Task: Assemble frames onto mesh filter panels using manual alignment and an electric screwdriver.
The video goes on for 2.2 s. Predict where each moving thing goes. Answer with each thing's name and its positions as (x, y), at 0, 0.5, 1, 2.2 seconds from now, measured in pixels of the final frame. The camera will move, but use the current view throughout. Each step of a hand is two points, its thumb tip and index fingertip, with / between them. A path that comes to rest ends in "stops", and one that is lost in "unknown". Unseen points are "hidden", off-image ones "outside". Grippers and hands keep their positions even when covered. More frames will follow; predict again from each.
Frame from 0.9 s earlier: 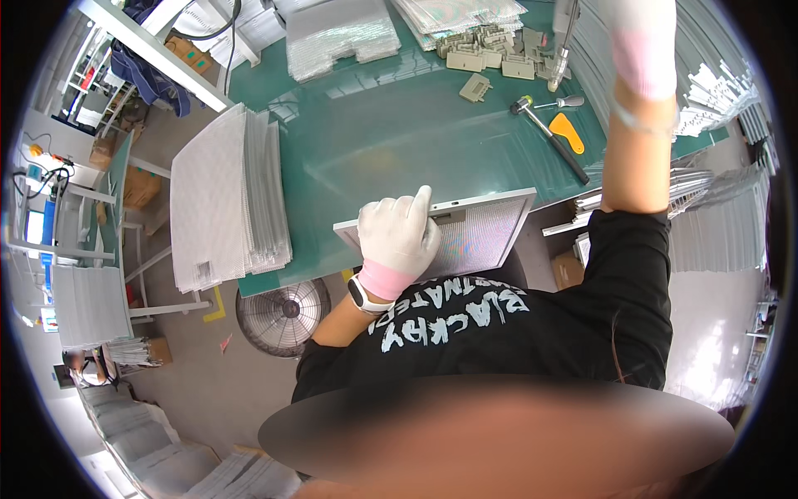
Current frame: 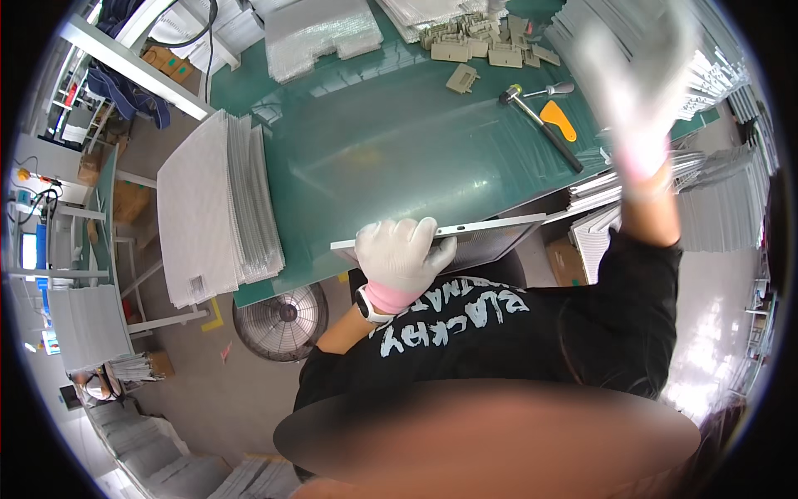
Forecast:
orange electric screwdriver with gray feeder box: (511, 38) (480, 45) (440, 108) (466, 126)
left hand: (443, 234)/(430, 230) (445, 235)/(436, 220) (451, 229)/(451, 206) (452, 237)/(451, 209)

